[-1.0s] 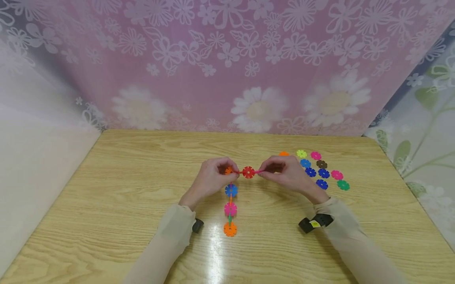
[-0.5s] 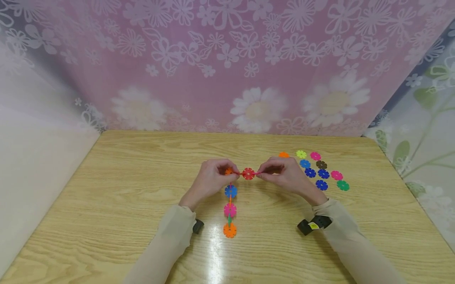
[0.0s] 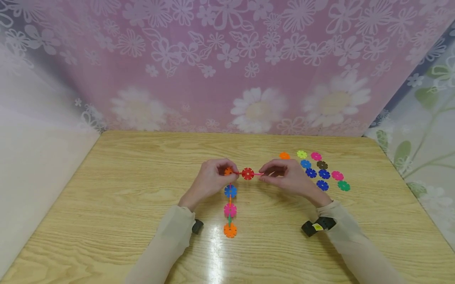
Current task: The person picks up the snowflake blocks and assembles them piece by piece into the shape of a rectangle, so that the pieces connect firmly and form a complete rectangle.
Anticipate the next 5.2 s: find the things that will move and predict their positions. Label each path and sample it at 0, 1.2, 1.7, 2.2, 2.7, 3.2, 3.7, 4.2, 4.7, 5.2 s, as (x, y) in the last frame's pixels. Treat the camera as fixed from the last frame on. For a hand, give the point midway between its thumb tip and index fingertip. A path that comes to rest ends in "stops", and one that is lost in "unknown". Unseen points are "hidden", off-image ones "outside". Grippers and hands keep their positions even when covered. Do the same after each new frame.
dark blue snowflake block: (323, 185) (323, 185) (323, 185) (324, 184) (315, 183) (301, 178) (288, 173) (275, 175) (268, 175) (266, 176)
right hand: (266, 176) (327, 183) (325, 185) (327, 186) (319, 181) (306, 176) (294, 171) (280, 172) (273, 172) (270, 173)

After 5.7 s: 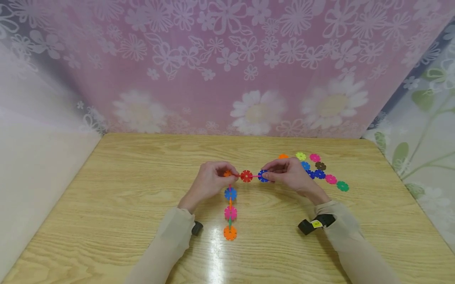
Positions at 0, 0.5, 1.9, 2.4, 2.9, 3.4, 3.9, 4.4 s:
chain of interlocked multicolored snowflake blocks: (231, 194) (230, 193) (233, 192) (238, 197) (240, 209) (239, 214) stops
pink snowflake block: (255, 176) (254, 175) (251, 171) (251, 170) (244, 182) (239, 185) (233, 185) (232, 187)
dark blue snowflake block: (264, 176) (262, 174) (260, 169) (258, 166) (247, 173) (242, 176) (233, 176) (232, 178)
left hand: (243, 177) (242, 176) (241, 175) (242, 180) (239, 185) (244, 176) (234, 177) (233, 179)
right hand: (268, 173) (267, 172) (268, 164) (266, 166) (256, 171) (250, 175) (264, 170) (285, 163)

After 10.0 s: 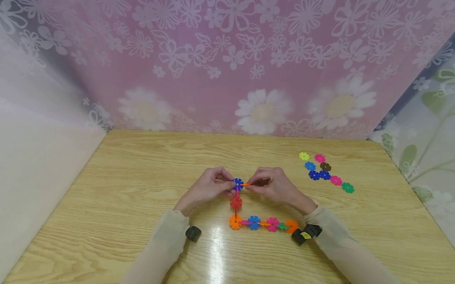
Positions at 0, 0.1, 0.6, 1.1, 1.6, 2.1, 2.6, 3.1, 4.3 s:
left hand: (239, 183) (239, 182) (246, 185) stops
right hand: (252, 188) (252, 188) (253, 187) (265, 184) (291, 179) (307, 179) (319, 175) stops

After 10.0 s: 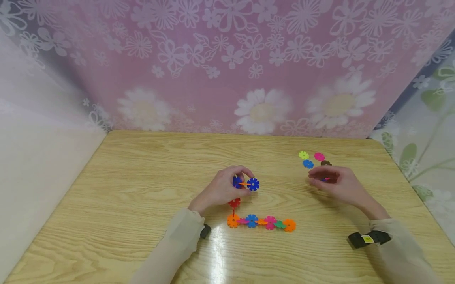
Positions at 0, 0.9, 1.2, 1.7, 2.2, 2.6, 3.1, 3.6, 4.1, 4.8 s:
dark blue snowflake block: (320, 179) (320, 179) (320, 179) (320, 180) (316, 180) (307, 180) (289, 184) (277, 185) (269, 184) (263, 183)
right hand: (313, 178) (327, 180) (325, 181) (325, 182) (322, 179) (313, 181) (296, 185) (285, 186) (277, 186) (270, 185)

